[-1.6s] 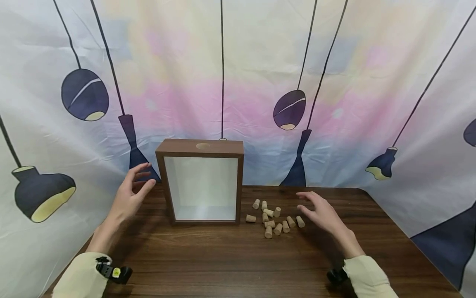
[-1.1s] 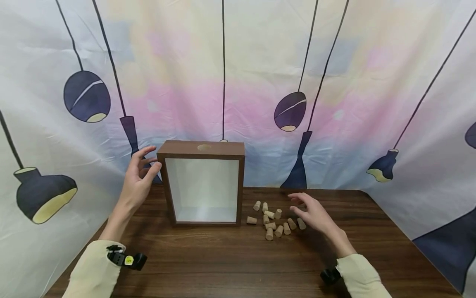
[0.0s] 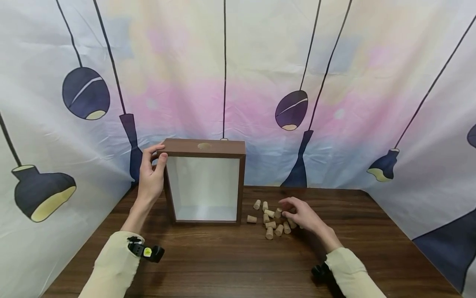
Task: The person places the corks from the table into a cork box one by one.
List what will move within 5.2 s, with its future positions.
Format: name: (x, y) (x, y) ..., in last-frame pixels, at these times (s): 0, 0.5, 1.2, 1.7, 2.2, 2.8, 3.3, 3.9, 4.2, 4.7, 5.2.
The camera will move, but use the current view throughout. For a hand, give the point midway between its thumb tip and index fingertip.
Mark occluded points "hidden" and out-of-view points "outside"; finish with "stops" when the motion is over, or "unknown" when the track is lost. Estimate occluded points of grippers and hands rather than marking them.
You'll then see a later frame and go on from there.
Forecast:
tan cork: (278, 213) (278, 213) (278, 209) (276, 198) (273, 188) (268, 171) (256, 151) (233, 141) (222, 140) (204, 140) (203, 146)
right hand: (275, 209) (274, 211) (273, 207) (272, 196) (270, 185) (263, 168) (251, 149) (228, 137) (216, 136) (197, 137) (194, 143)

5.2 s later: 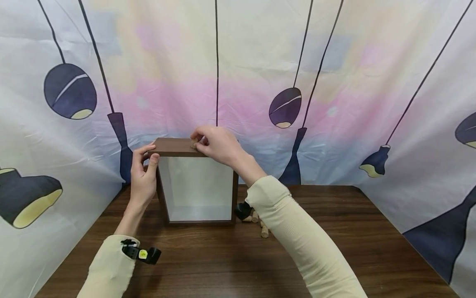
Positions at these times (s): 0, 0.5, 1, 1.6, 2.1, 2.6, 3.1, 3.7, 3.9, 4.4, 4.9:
tan cork: (196, 146) (224, 213) stops
right hand: (186, 143) (203, 143) (226, 152) (250, 171) (267, 185) (280, 196) (286, 204) (291, 213) (292, 215) stops

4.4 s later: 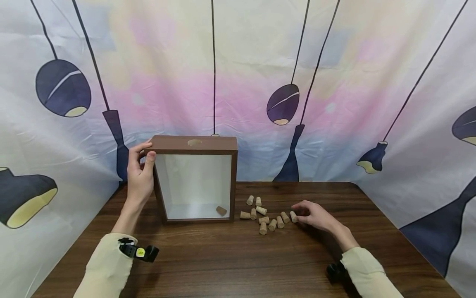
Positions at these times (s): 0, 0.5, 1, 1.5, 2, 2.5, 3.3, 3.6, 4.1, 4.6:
pale cork: (294, 216) (295, 216) (292, 207) (282, 196) (270, 184) (252, 170) (220, 154) (211, 150) (201, 145) (193, 144)
right hand: (288, 214) (289, 215) (286, 206) (277, 196) (264, 186) (246, 173) (213, 155) (205, 151) (194, 145) (186, 142)

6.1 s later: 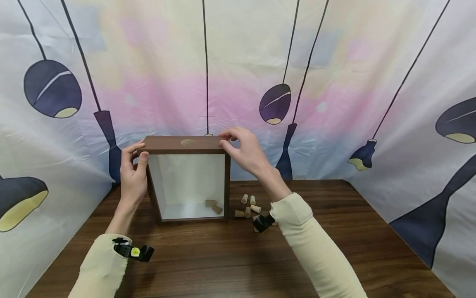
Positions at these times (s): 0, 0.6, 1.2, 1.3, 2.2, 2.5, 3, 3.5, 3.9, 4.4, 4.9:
right hand: (213, 139) (232, 148) (247, 163) (249, 165) (264, 190) (269, 198) (275, 208) (275, 213) (273, 214) (272, 214) (272, 209)

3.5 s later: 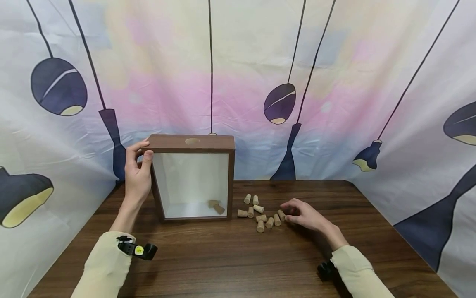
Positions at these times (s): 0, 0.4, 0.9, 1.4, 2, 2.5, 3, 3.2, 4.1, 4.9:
tan cork: (282, 215) (282, 215) (281, 215) (282, 210) (279, 200) (275, 188) (264, 174) (258, 168) (236, 148) (204, 140)
right hand: (278, 213) (277, 214) (275, 214) (276, 209) (274, 199) (270, 188) (258, 175) (252, 169) (229, 148) (198, 140)

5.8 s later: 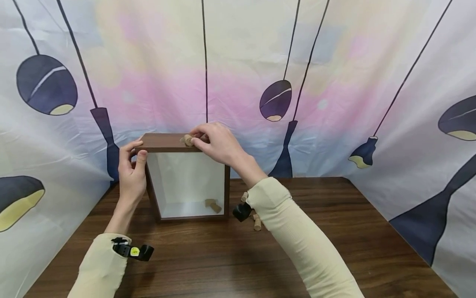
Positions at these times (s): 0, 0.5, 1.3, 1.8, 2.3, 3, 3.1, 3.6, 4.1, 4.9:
tan cork: (188, 140) (187, 139) (174, 210) stops
right hand: (183, 137) (179, 137) (206, 138) (228, 145) (243, 160) (256, 178) (258, 182) (264, 196) (266, 210) (269, 217)

